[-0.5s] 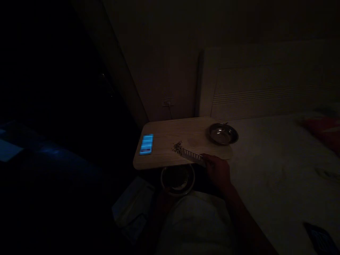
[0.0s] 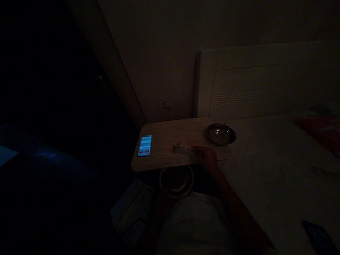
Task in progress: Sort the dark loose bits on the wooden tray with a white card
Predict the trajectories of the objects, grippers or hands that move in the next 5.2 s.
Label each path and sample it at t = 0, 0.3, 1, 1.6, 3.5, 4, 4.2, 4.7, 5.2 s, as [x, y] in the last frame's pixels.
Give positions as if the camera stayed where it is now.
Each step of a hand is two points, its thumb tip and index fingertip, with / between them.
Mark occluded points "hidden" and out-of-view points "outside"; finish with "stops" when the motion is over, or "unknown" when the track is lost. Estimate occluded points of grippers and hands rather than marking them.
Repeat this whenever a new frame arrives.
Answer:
right hand: [196, 151]/[191, 148] [197, 147]/[193, 143] [196, 150]/[193, 146] [196, 151]/[192, 146] [194, 151]/[190, 146] [189, 150]/[186, 146] [189, 147]/[185, 144] [194, 148]/[192, 144] [195, 149]/[192, 145]

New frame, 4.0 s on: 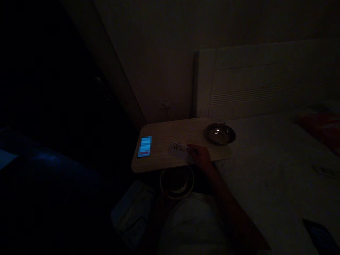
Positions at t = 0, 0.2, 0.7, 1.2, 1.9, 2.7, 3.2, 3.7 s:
white card: [180, 151] [181, 149] [185, 148] [186, 148] [187, 150] [184, 150] [188, 150] [195, 151]
right hand: [189, 150]/[186, 146] [189, 148]/[185, 144] [194, 148]/[192, 144] [195, 150]/[192, 145] [195, 150]/[192, 145] [193, 149]/[189, 145] [198, 150]/[194, 145] [204, 149]/[201, 145]

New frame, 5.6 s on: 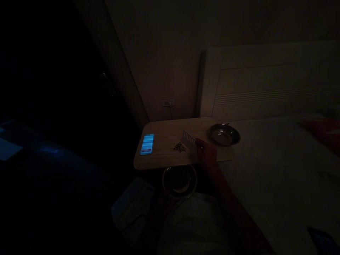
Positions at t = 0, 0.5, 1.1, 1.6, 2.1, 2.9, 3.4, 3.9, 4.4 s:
white card: [190, 142] [186, 141] [187, 143] [185, 145] [187, 148] [191, 153] [190, 156] [186, 156] [186, 157]
right hand: [198, 144]/[195, 139] [192, 142]/[190, 138] [194, 145]/[191, 140] [193, 147]/[190, 142] [195, 150]/[192, 145] [200, 153]/[196, 149] [200, 155]/[196, 152] [196, 156]/[191, 153] [198, 158]/[192, 155]

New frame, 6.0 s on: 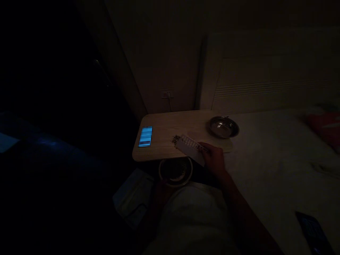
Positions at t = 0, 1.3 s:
right hand: [200, 148]/[197, 144] [196, 144]/[191, 140]

